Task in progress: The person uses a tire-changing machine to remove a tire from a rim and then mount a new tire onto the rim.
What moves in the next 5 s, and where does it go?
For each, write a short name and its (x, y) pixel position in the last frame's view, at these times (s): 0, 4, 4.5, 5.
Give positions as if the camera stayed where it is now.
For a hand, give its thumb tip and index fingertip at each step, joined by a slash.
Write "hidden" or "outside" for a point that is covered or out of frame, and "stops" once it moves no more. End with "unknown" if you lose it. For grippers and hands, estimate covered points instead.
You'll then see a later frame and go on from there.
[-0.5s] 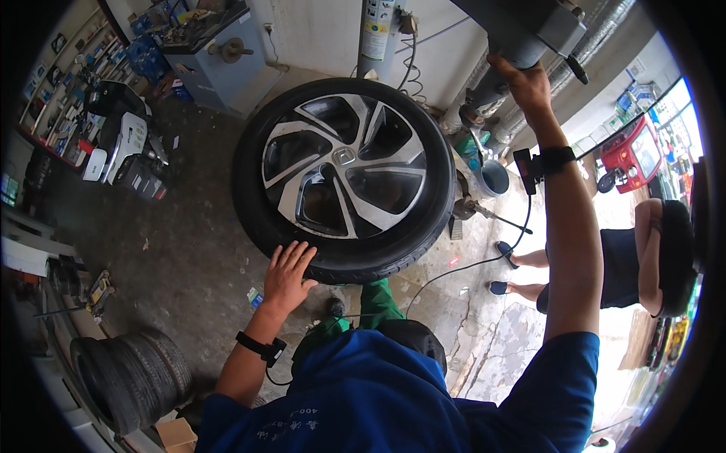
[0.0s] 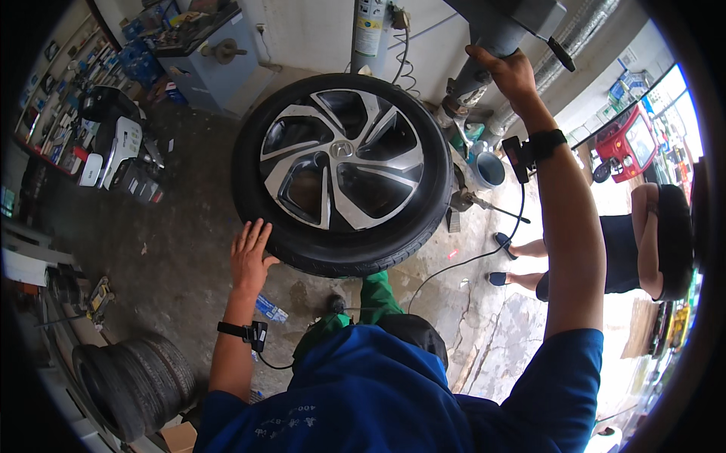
tire changer swing arm with mounting head: (479, 70) hidden (476, 52) (464, 57)

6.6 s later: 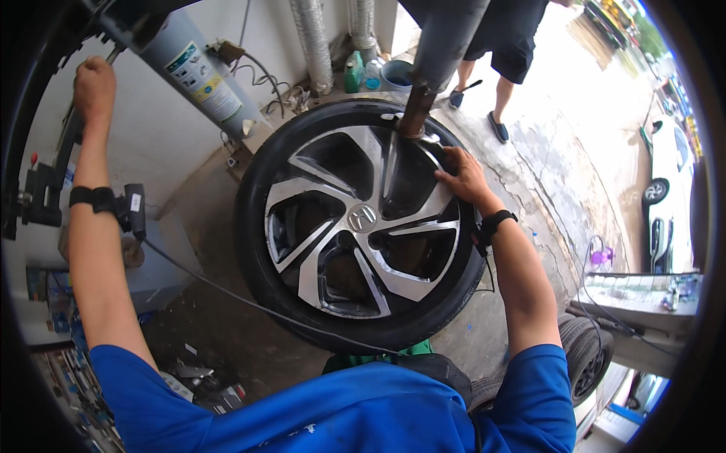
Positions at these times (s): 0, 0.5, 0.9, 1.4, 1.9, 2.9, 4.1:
black adjustment knob: (100, 66) (95, 71) (97, 79) (94, 81) (89, 82) (92, 78) hidden
left hand: (86, 62)/(87, 71) (107, 52)/(93, 63) (92, 58)/(110, 76) (85, 59)/(106, 76) (84, 60)/(94, 83) (93, 61)/(101, 79) (368, 246)/(346, 221)
right hand: (435, 171)/(444, 147) (438, 174)/(446, 151) (438, 174)/(446, 156) (435, 173)/(443, 157) (435, 173)/(443, 160) (437, 172)/(446, 158) (480, 182)/(477, 165)

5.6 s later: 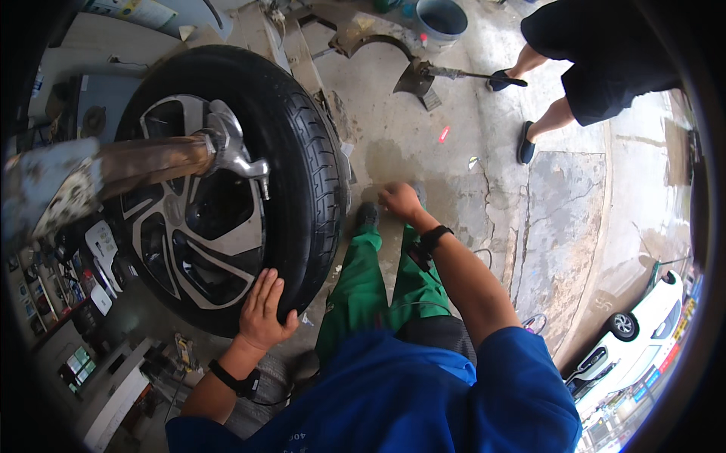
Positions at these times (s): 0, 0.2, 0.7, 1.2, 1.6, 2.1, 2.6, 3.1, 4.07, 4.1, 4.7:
long steel tire lever: hidden hidden (347, 185) (368, 203) (365, 195) (359, 184) (373, 217) (462, 211) (482, 214) (482, 206) (455, 148)
left hand: (289, 313)/(275, 283) (283, 331)/(266, 302) (290, 347)/(270, 308) (285, 325)/(272, 298) (279, 308)/(265, 281) (259, 336)/(245, 310) (265, 329)/(252, 303) (276, 294)/(267, 274) (474, 175)/(454, 182) (471, 166)/(450, 176) (447, 129)/(431, 148)
right hand: (377, 190)/(378, 194) (365, 188)/(368, 192) (344, 195)/(352, 199) (381, 226)/(384, 234) (381, 207)/(380, 212) (361, 200)/(368, 195) (390, 256)/(397, 265) (488, 289)/(501, 300) (611, 273)/(571, 238) (626, 267)/(582, 222) (599, 156)/(602, 157)

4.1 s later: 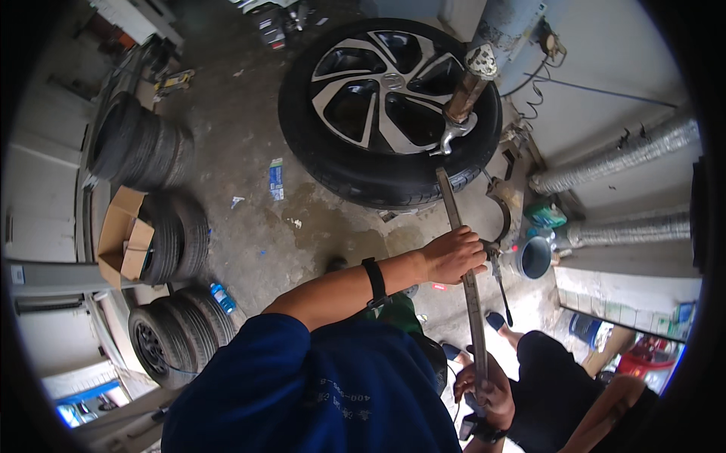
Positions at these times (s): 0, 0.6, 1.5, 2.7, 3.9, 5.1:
long steel tire lever: (470, 283) (484, 263) (493, 249) (516, 208) (519, 126) (502, 152)
left hand: (483, 271)/(474, 263) (492, 255)/(480, 250) (496, 251)/(493, 250) (494, 180)/(483, 188) (487, 143)/(487, 143) (294, 98)/(276, 104)
right hand: (485, 387)/(480, 353) (515, 347)/(514, 351) (545, 357)/(547, 346) (628, 238)/(601, 275) (629, 96)/(615, 103) (627, 136)/(606, 148)

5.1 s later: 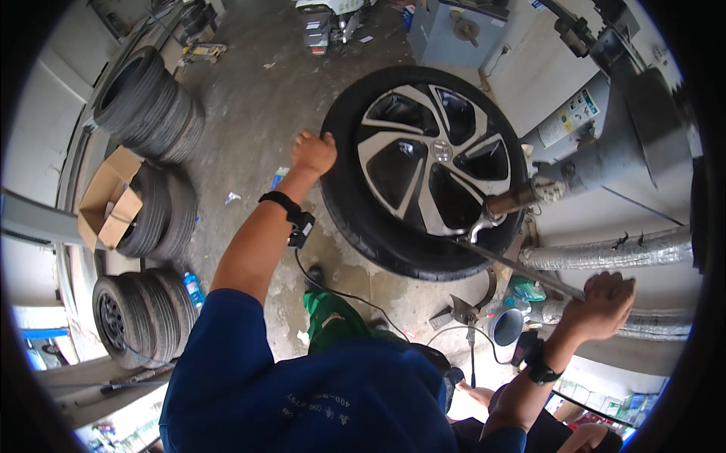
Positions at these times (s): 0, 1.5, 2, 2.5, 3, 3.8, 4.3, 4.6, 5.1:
long steel tire lever: (533, 273) (516, 365) (496, 357) (465, 353) (494, 300) (538, 145) (517, 85) (474, 81) (445, 123)
left hand: (330, 135)/(307, 133) (346, 112)/(353, 102) (454, 84)/(468, 87) (488, 131)/(501, 143) (478, 134)/(492, 148) (485, 139)/(495, 153) stops
right hand: (635, 291)/(616, 298) (614, 404)/(609, 395) (589, 428)/(582, 419) (564, 449)/(554, 448) outside/(542, 446) (574, 137)/(552, 128) (484, 44)/(475, 58) (451, 54)/(426, 49) (420, 87)/(430, 94)

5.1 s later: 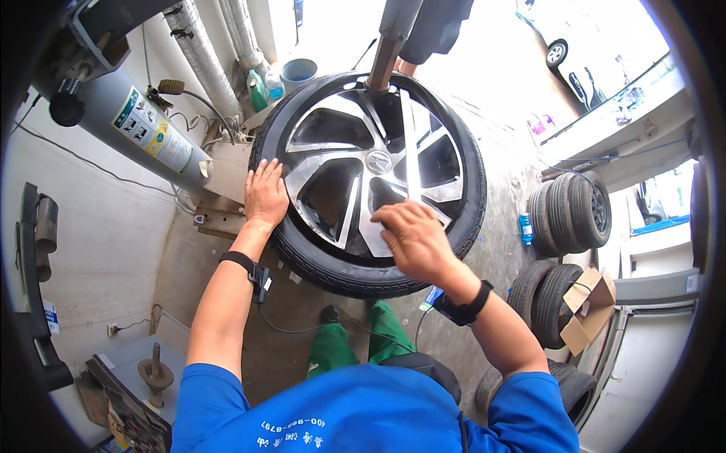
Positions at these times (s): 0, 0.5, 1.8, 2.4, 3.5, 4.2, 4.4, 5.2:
long steel tire lever: (412, 159) (407, 173) (414, 167) (392, 166) (357, 167) (361, 180) (357, 179) (337, 256)
left hand: (281, 180)/(280, 167) (294, 294)/(285, 277) (264, 401)/(264, 396) (262, 389)/(262, 385) (261, 403)/(263, 399) (264, 405)/(266, 401) (265, 406)/(267, 403) (272, 411)/(274, 407)
right hand: (386, 237)/(380, 221) (384, 260)/(376, 230) (379, 235)/(377, 203) (337, 231)/(352, 195) (320, 237)/(320, 203) (339, 239)/(331, 210) (348, 209)/(344, 183) (327, 270)/(323, 259)

